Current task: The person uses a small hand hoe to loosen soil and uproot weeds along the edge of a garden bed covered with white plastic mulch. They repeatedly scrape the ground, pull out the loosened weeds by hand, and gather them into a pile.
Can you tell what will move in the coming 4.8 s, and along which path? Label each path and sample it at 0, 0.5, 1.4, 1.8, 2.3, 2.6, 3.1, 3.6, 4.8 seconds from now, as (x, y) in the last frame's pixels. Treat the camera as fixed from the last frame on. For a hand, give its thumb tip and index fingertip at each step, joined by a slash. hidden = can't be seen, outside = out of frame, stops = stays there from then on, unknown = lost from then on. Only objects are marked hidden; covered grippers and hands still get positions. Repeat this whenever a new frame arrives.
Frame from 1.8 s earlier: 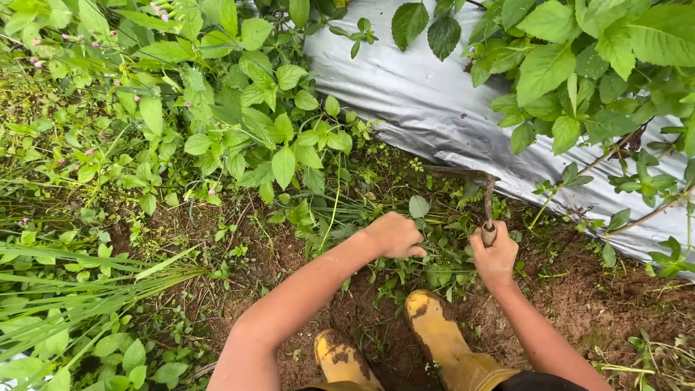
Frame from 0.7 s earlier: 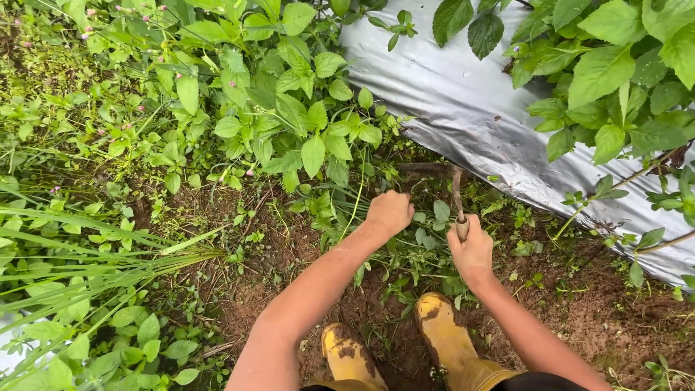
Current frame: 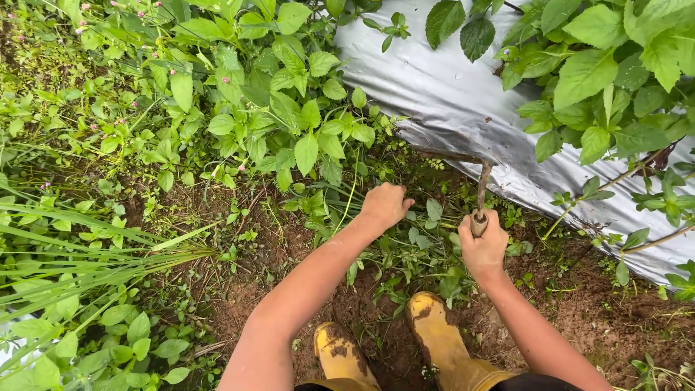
small hand hoe: (483, 179) (465, 176) (456, 180) (457, 172) (428, 170) (426, 162) (428, 161) (411, 180) (414, 178)
left hand: (409, 201)/(400, 195) (413, 204)/(405, 195) (411, 204)/(400, 197) (390, 178)/(375, 158) (371, 197)/(368, 200) (372, 196)/(370, 200) (375, 202)/(370, 211) (395, 239)/(379, 232) (408, 245)/(401, 240)
right hand: (470, 219)/(474, 223) (461, 218)/(462, 222) (454, 222)/(456, 224) (445, 212)/(449, 216) (419, 206)/(425, 207) (418, 208)/(425, 209) (426, 202)/(429, 204) (426, 217)/(429, 212) (433, 216)/(438, 212)

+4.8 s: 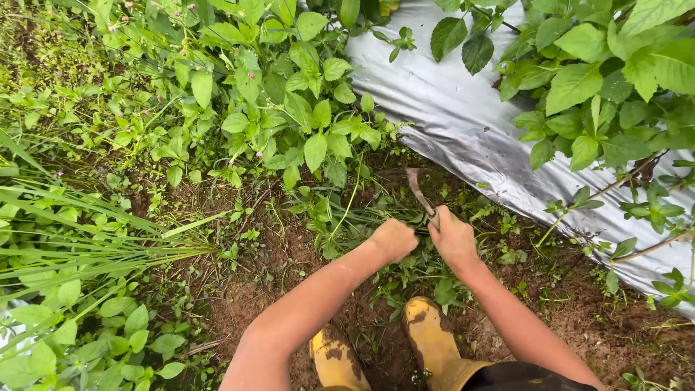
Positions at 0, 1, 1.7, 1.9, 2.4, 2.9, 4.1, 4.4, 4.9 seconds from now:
small hand hoe: (415, 186) (456, 193) (420, 189) (420, 186) (424, 203) (408, 184) (378, 211) (442, 252) (400, 185)
bundle of grass and leafy weeds: (393, 232) (398, 238) (386, 241) (388, 237) (393, 242) (392, 246) (398, 271) (428, 290) (462, 295)
left hand: (407, 251)/(401, 246) (398, 258)/(390, 242) (380, 273)/(390, 255) (379, 268)/(389, 253) (376, 253)/(391, 245) (375, 264)/(388, 250) (392, 285)/(406, 276) (408, 314)/(425, 308) (460, 315)/(484, 312)
right hand: (432, 223)/(437, 219) (462, 232)/(464, 236) (428, 223)/(430, 227) (426, 223)/(428, 231) (436, 244)/(439, 249) (422, 216)/(429, 221) (400, 241)/(405, 247) (458, 288)/(467, 297) (413, 213)/(422, 220)

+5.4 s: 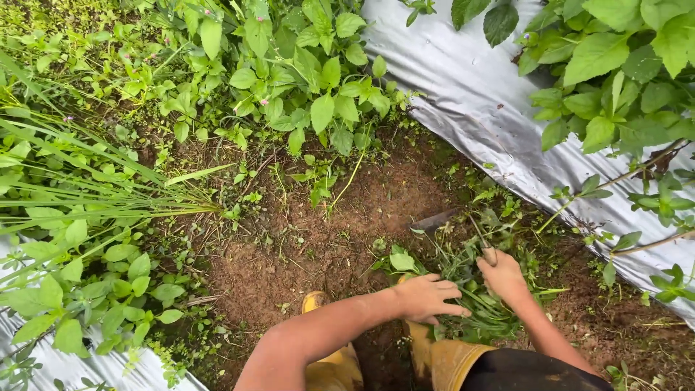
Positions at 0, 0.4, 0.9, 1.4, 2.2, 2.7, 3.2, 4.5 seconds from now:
small hand hoe: (472, 223) (423, 193) (453, 224) (475, 239) (460, 196) (524, 253) (501, 230) (455, 202)
bundle of grass and leafy weeds: (469, 293) (470, 302) (464, 301) (466, 298) (469, 297) (469, 306) (463, 307) (423, 260)
left hand: (435, 330)/(469, 313) (436, 320)/(456, 308) (430, 307)/(450, 293) (435, 291)/(452, 278) (441, 291)/(458, 281) (445, 278)/(477, 282) (467, 278)/(484, 275) (419, 217)/(443, 221)
right hand: (480, 259)/(485, 270) (437, 227)/(441, 230) (466, 259)/(467, 266) (487, 275)/(490, 285) (474, 231)/(478, 241) (513, 292)/(526, 308) (495, 265)/(496, 283) (458, 234)/(478, 241)

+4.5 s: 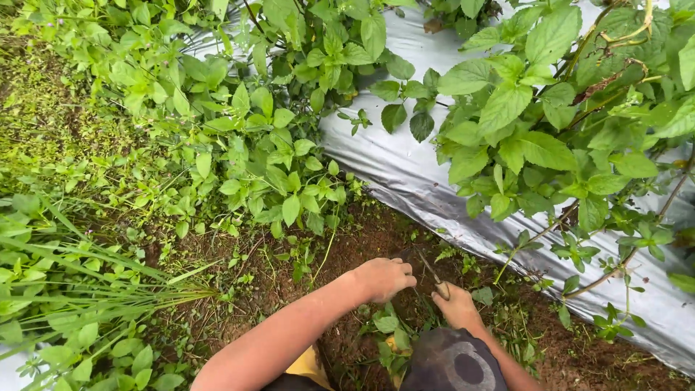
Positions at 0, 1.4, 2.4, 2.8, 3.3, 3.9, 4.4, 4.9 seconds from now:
small hand hoe: (426, 264) (372, 225) (384, 232) (385, 189) (362, 194) (386, 196) (446, 191) (383, 188)
broad-leaved weed sprig: hidden hidden (311, 196) (304, 205) (320, 252) (348, 230) (379, 116) hidden
left hand: (389, 285)/(410, 285) (335, 252)/(341, 241) (297, 247)/(331, 223) (308, 252)/(318, 235) (317, 253)/(328, 244) (334, 254)/(355, 256) (328, 185)/(341, 172) (325, 221)/(326, 212)
right hand: (433, 293)/(451, 298) (387, 254)/(397, 250) (392, 261)/(403, 271) (377, 218)/(384, 234) (359, 221)/(366, 232) (374, 228)/(382, 239) (410, 220)/(410, 227) (368, 222)/(368, 227)

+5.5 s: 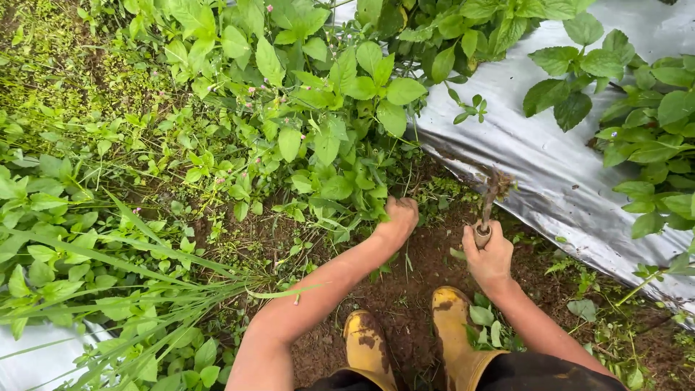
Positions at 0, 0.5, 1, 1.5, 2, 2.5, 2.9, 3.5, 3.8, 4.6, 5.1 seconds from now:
small hand hoe: (489, 195) (462, 206) (470, 208) (497, 217) (481, 216) (454, 201) (451, 193) (457, 184) (453, 188) (447, 195) (451, 194)
left hand: (405, 216)/(404, 209) (397, 224)/(395, 217) (401, 231)/(396, 217) (397, 222)/(394, 225) (400, 219)/(400, 217) (398, 218)/(398, 216) (394, 204)/(403, 188) (386, 209)/(390, 197) (394, 220)/(393, 220) (387, 225)/(385, 232) (381, 222)/(379, 228)
right hand: (467, 229)/(477, 237) (464, 243)/(469, 244) (475, 250)/(481, 253) (488, 254)/(492, 260) (481, 253)/(484, 260) (463, 242)/(467, 244) (451, 234)/(456, 240) (451, 220)/(456, 231) (452, 228)/(459, 239) (448, 231)/(453, 241) (446, 231)/(449, 242)

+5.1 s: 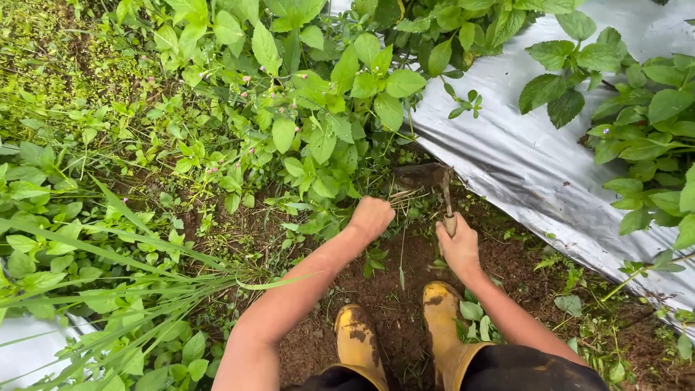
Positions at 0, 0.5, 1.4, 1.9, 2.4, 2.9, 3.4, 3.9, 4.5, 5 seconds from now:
small hand hoe: (446, 188) (418, 182) (448, 175) (470, 181) (450, 180) (448, 178) (437, 185) (425, 176) (408, 178) (428, 190)
weed clump with dry stems: (389, 201) (389, 201) (388, 208) (386, 218) (389, 204) (387, 194) (387, 202) (381, 201) (379, 217) (391, 232)
left hand: (375, 215)/(374, 221) (383, 218)/(382, 224) (376, 224)/(375, 230) (376, 233)/(373, 237) (374, 217)/(381, 204) (377, 201)/(381, 185) (380, 210)/(376, 202) (373, 201)/(370, 190) (379, 229)/(375, 226) (383, 250)/(379, 253)
right hand: (441, 224)/(443, 236) (420, 215)/(425, 221) (432, 205)/(436, 216) (454, 214)/(458, 227) (442, 220)/(448, 234) (438, 216)/(443, 229) (428, 221)/(433, 235) (419, 206)/(422, 223) (409, 210)/(415, 225) (429, 222)/(432, 234)

